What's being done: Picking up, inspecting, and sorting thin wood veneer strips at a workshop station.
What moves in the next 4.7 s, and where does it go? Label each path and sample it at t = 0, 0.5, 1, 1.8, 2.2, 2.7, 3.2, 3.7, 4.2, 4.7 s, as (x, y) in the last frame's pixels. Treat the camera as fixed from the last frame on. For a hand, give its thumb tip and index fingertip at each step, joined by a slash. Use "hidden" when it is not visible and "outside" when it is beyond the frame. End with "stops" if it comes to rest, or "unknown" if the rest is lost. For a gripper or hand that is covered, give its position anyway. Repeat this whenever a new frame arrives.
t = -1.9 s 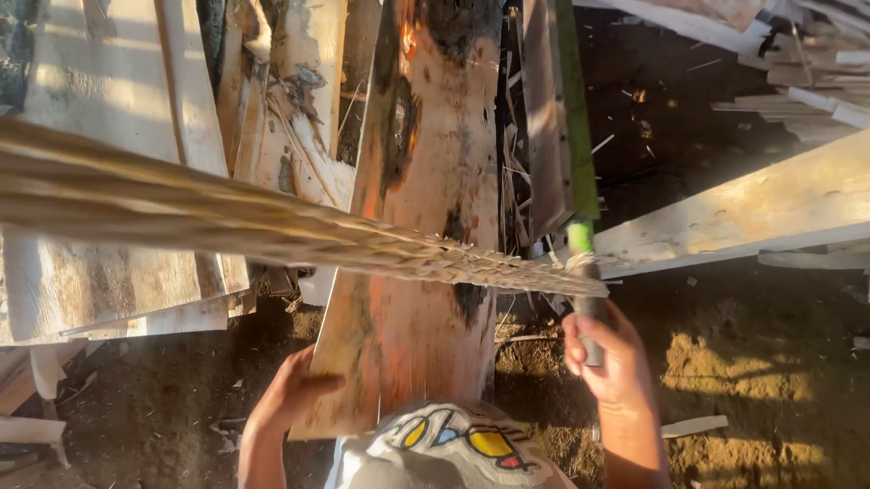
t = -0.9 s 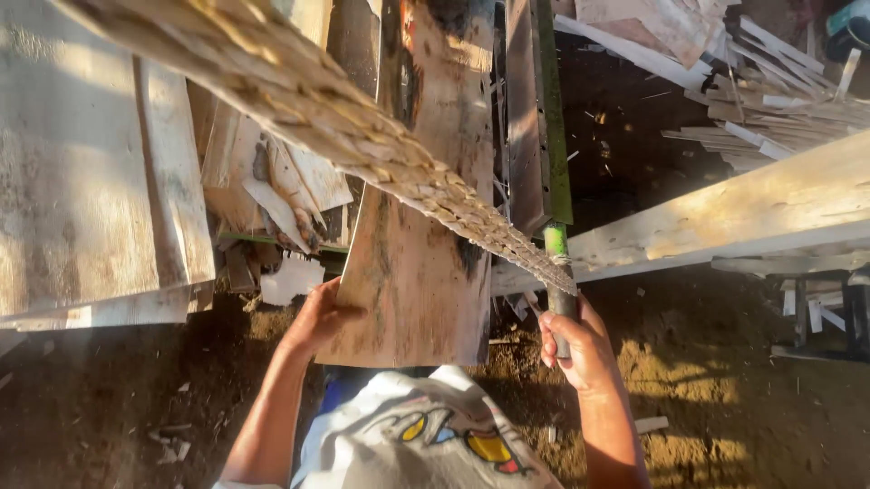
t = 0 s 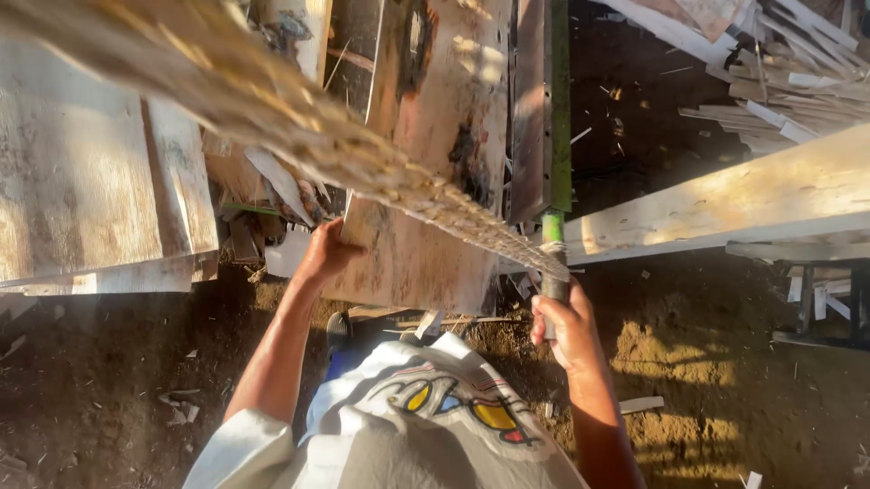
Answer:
veneer sheet with dark knots: (438, 136) (433, 137) (443, 133) (416, 139) (405, 156) (424, 164) (368, 167) (152, 229) outside hidden
green cutter lever with blade: (556, 136) (561, 135) (572, 134) (545, 159) (559, 116) stops
left hand: (367, 253)/(366, 230) (367, 253)/(364, 233) (376, 206)/(375, 191) (354, 225)/(355, 208) (339, 275)/(338, 265) (377, 239)/(378, 222) (340, 255)/(338, 228) (125, 367)/(108, 345) outside outside
right hand: (537, 303)/(543, 282) (540, 301)/(549, 280) (560, 297)/(569, 268) (519, 313)/(528, 306) (469, 319)/(467, 306) (450, 322)/(448, 313) (424, 311)/(419, 292) (335, 314)/(328, 292) outside outside

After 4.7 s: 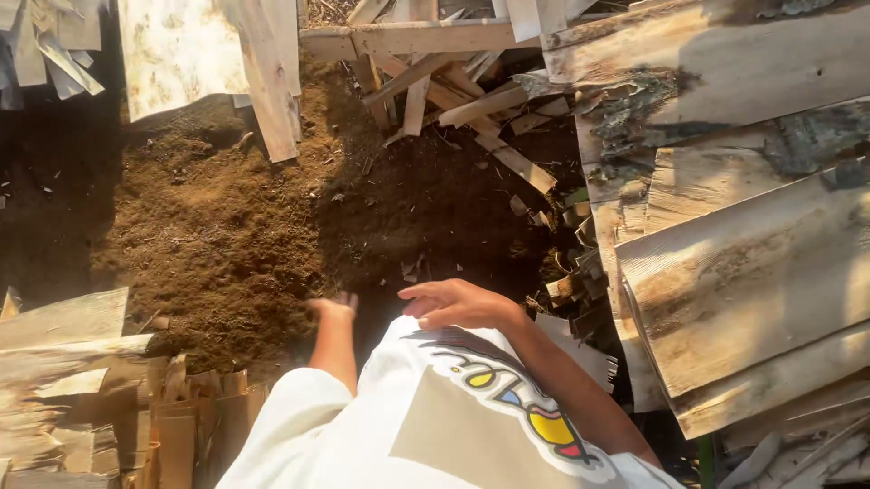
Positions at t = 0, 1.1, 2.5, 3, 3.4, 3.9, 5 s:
pale veneer sheet with split end: (761, 278) (743, 269) (788, 276) (829, 291) outside (841, 418) (784, 472)
left hand: (301, 306)/(327, 304) (627, 260)/(630, 220) (669, 251)/(662, 245) (747, 321)/(751, 313) outside (636, 379)/(698, 366) (640, 394)/(691, 364)
right hand: (424, 327)/(402, 294) (636, 396)/(663, 397) (708, 399)/(710, 409) (683, 339)/(728, 341) (751, 458)/(734, 451) (695, 468)/(697, 464) outside

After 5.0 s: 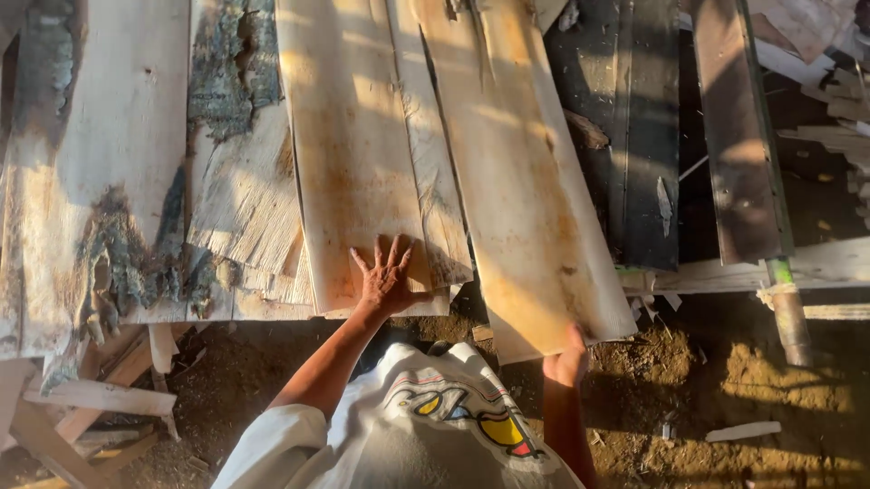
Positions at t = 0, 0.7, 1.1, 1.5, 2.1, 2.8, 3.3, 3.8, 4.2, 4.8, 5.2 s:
pale veneer sheet with split end: (514, 170) (536, 173) (528, 182) (557, 162) (628, 148) (596, 149) (591, 146) (638, 146) (562, 153) (573, 167) (568, 169)
left hand: (432, 300)/(410, 243) (494, 294)/(505, 292) (509, 302)/(505, 288) (596, 294)/(587, 272) (599, 272)/(563, 242) (507, 275)/(498, 276) (482, 270)/(480, 272) (563, 288)/(576, 272) (501, 291)/(527, 282) (434, 295)/(474, 290) (485, 291)/(471, 302)
right hand: (575, 325)/(568, 319) (588, 333)/(577, 330) (598, 354)/(652, 333) (577, 333)/(581, 311) (545, 337)/(526, 331) (638, 297)/(619, 292) (624, 303)/(616, 292) (631, 313)/(630, 300) (578, 299)/(595, 299) (604, 310)/(593, 304) (606, 315)/(600, 299)

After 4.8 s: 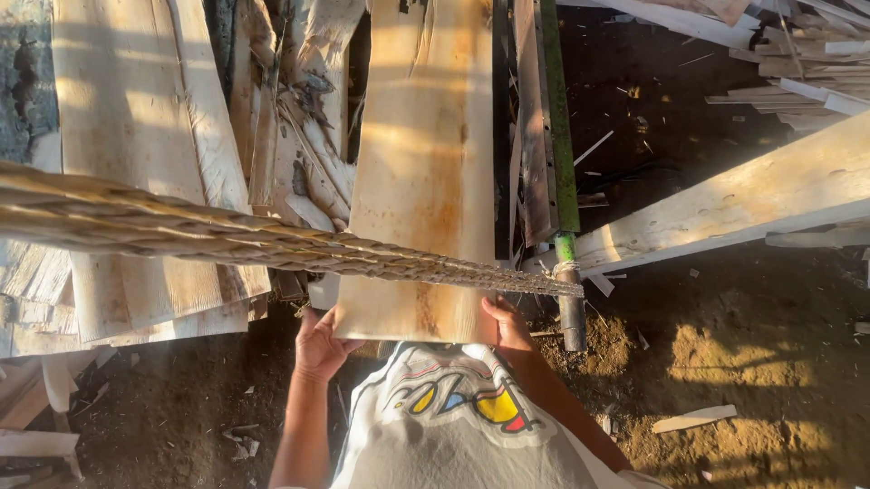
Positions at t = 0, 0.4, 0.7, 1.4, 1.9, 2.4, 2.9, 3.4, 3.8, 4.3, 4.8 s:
green cutter lever with blade: (557, 156) (557, 156) (557, 156) (554, 163) (572, 151) (579, 157) (597, 159) (627, 167) (637, 177) (650, 183) (631, 197)
pale veneer sheet with split end: (424, 163) (428, 165) (430, 166) (431, 178) (438, 174) (449, 177) (450, 168) (441, 175) (427, 183) (431, 201) (439, 194)
left hand: (291, 311)/(339, 300) (371, 300)/(358, 312) (370, 297)/(354, 309) (371, 320)/(366, 290) (378, 322)/(375, 296) (390, 314)/(387, 284) (386, 306)/(382, 284) (382, 328)/(379, 303) (381, 340)/(375, 316) (388, 377)/(381, 349) (393, 363)/(387, 335)
right hand: (486, 303)/(479, 298) (479, 309)/(481, 293) (484, 307)/(485, 297) (545, 319)/(552, 289) (552, 316)/(555, 286) (546, 320)/(550, 288) (552, 325)/(557, 288) (542, 331)/(546, 284) (545, 338)/(546, 288) (553, 343)/(552, 294) (538, 348)/(542, 298)

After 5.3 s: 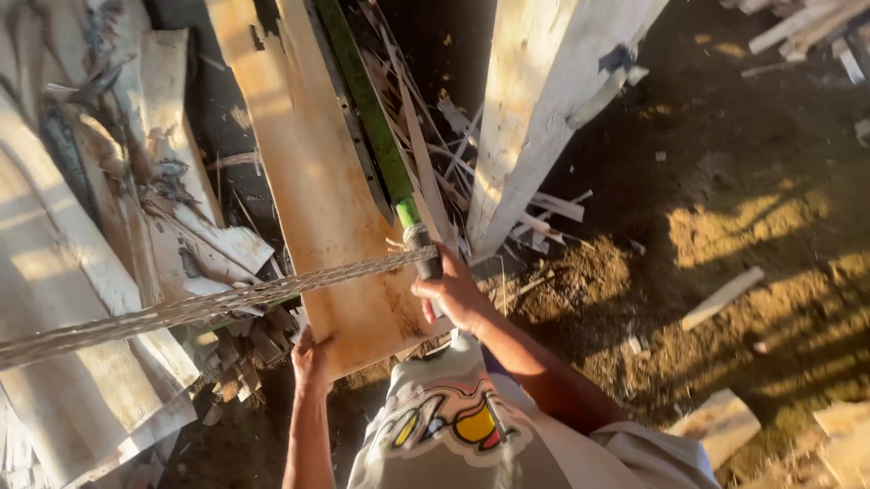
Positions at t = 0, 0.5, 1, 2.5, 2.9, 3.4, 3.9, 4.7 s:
green cutter lever with blade: (379, 136) (375, 133) (377, 132) (380, 131) (385, 137) (377, 132) (382, 115) (386, 137)
pale veneer sheet with split end: (321, 183) (312, 184) (306, 170) (308, 175) (318, 175) (312, 168) (330, 154) (317, 134)
left hand: (337, 335)/(329, 318) (341, 325)/(323, 307) (331, 311)/(320, 304) (327, 306)/(326, 300) (334, 309)/(326, 295) (336, 305)/(329, 291) (331, 282)/(326, 270) (323, 244)/(317, 235)
right hand: (414, 286)/(415, 249) (411, 297)/(414, 251) (411, 289)/(414, 244) (412, 278)/(417, 236) (416, 281)/(424, 241) (413, 281)/(423, 239) (417, 275)/(422, 237) (427, 286)/(439, 248)

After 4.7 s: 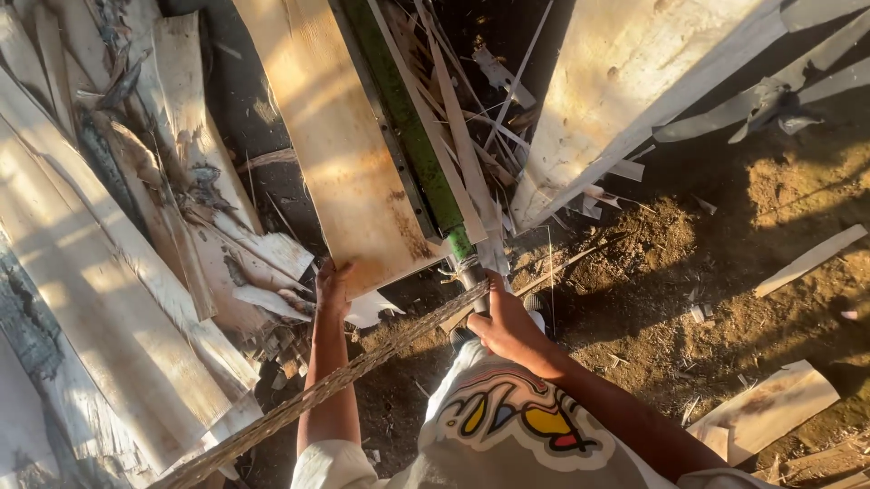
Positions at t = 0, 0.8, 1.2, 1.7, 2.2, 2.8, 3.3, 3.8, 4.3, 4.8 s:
green cutter lever with blade: (419, 156) (416, 155) (431, 163) (444, 161) (426, 169) (417, 181) (429, 157) (407, 134) stops
pale veneer sheet with split end: (340, 143) (332, 147) (349, 153) (386, 153) (376, 166) (359, 192) (356, 183) (361, 174) (344, 154) (332, 141)
narrow veneer offcut strip: (438, 143) (438, 143) (438, 143) hidden hidden hidden hidden (472, 151) (457, 130) (425, 86)
left hand: (355, 261)/(347, 249) (352, 260)/(347, 250) (359, 253)/(355, 245) (375, 232)/(372, 225) (368, 231)/(362, 221) (350, 253)/(340, 248) (398, 244)/(365, 232) (434, 232)/(389, 220) (429, 230)/(385, 218) (445, 254)/(404, 235)
right hand: (471, 318)/(481, 274) (464, 314)/(465, 301) (485, 301)/(493, 274) (490, 286)/(498, 272) (496, 279)/(502, 255) (485, 285)/(491, 258) (511, 273)/(503, 255) (511, 252)/(508, 254) (488, 226)/(481, 229) (516, 193)/(508, 183)

